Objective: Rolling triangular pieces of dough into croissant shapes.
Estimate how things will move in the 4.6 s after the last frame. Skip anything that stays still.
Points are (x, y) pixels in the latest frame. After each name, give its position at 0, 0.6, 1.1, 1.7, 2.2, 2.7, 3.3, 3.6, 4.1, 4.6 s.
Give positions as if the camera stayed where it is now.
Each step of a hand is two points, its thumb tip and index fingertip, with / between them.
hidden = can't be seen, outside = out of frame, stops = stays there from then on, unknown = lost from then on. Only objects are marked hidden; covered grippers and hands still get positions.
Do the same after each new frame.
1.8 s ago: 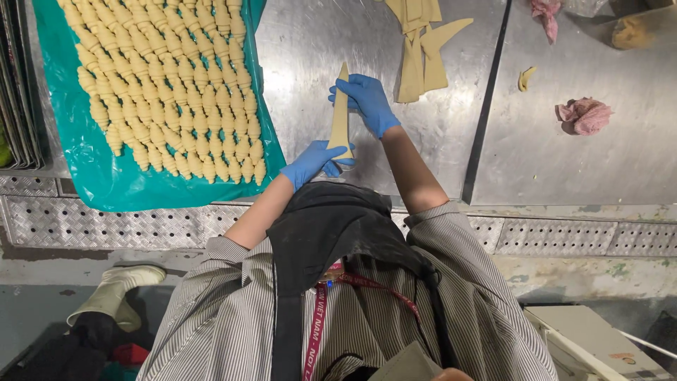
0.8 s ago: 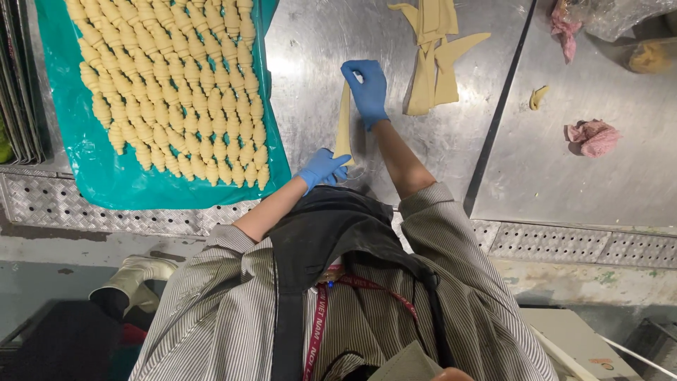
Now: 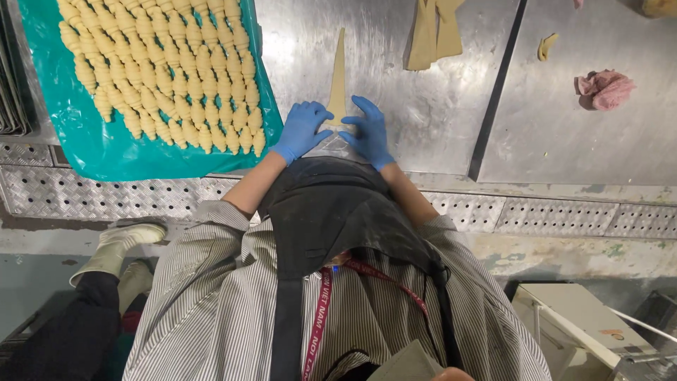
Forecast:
triangular piece of croissant dough: (337, 93) (338, 89) (337, 93) (337, 86) (336, 80) (337, 81) (343, 99) (338, 109) (322, 115) (309, 114)
left hand: (332, 132)/(330, 119) (335, 118)/(330, 116) (328, 117)/(327, 112) (333, 113)/(329, 106) (330, 104)/(333, 99) (334, 108)/(340, 98) (338, 104)/(341, 83) (334, 114)/(334, 92) (317, 123)/(326, 99) (312, 122)/(309, 91)
right hand: (340, 132)/(345, 120) (337, 122)/(342, 117) (345, 122)/(349, 116) (337, 116)/(344, 113) (336, 109)/(343, 108) (357, 91)/(357, 89) (350, 109)/(346, 105) (357, 116)/(357, 105) (336, 121)/(342, 109) (328, 121)/(331, 105)

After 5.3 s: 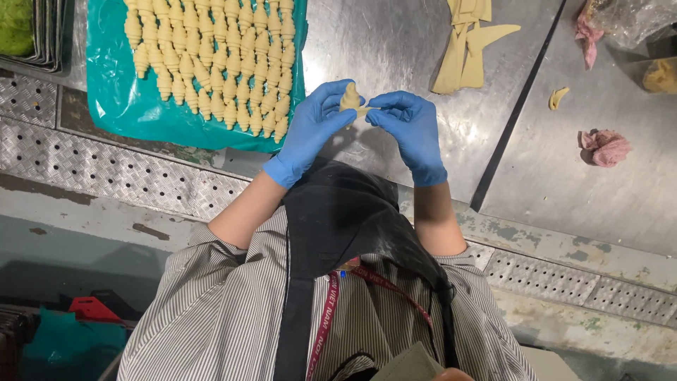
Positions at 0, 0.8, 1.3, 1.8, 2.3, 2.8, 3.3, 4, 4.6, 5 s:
triangular piece of croissant dough: (351, 103) (303, 100) (173, 82) (155, 87) (150, 63) (152, 61) hidden hidden hidden hidden
triangular piece of croissant dough: (475, 52) (475, 52) (475, 52) (475, 52) (477, 66) (474, 62) (459, 59) (384, 105) (384, 101) (372, 103)
left hand: (351, 115)/(351, 85) (296, 107)/(307, 87) (184, 86)/(165, 78) (163, 93)/(152, 95) (149, 62)/(147, 72) (157, 48)/(135, 46) (395, 84)/(392, 54) (388, 130)/(386, 138) (378, 141)/(383, 149) (367, 148)/(366, 155)
right hand: (373, 116)/(373, 103) (318, 108)/(324, 102) (303, 108)/(303, 106) (366, 116)/(362, 112) (495, 65)/(493, 64) (489, 45)/(498, 47) (470, 58)/(481, 48) (386, 114)/(378, 106) (393, 54)/(386, 55) (385, 45)/(379, 47)

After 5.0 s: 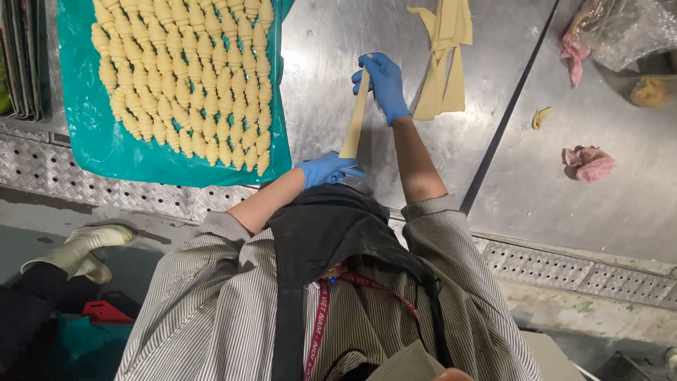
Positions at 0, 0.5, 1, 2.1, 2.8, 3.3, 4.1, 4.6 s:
triangular piece of croissant dough: (357, 119) (349, 118) (353, 115) (360, 123) (362, 120) (366, 117) (367, 118) (382, 155)
left hand: (356, 162)/(356, 168) (355, 152)/(357, 171) (340, 150)/(343, 139) (348, 149)/(345, 144) (349, 139)/(349, 134) (353, 132)/(355, 125) (365, 128)/(368, 118) (373, 142)/(378, 121)
right hand: (364, 60)/(359, 61) (358, 57)/(365, 37) (347, 152)/(351, 141) (349, 148)/(357, 146) (352, 143)/(356, 140) (357, 135)/(362, 133) (393, 126)/(391, 115) (384, 146)/(382, 147)

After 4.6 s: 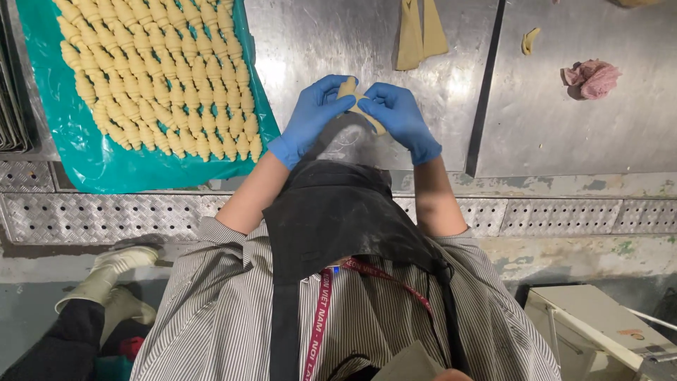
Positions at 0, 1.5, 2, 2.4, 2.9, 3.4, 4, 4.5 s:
triangular piece of croissant dough: (352, 97) (359, 97) (349, 101) (346, 96) (335, 92) (334, 96) (248, 103) (115, 143)
left hand: (349, 98)/(351, 77) (354, 107)/(359, 79) (349, 108)/(352, 77) (342, 107)/(341, 74) (338, 101)/(338, 69) (319, 102)/(336, 78) (242, 106)/(244, 87) (122, 139)/(107, 142)
right hand: (363, 102)/(362, 105) (369, 107)/(372, 102) (370, 104)/(373, 92) (364, 108)/(362, 94) (353, 100)/(352, 86) (345, 102)/(359, 93) (332, 97)/(331, 86) (343, 95)/(338, 89)

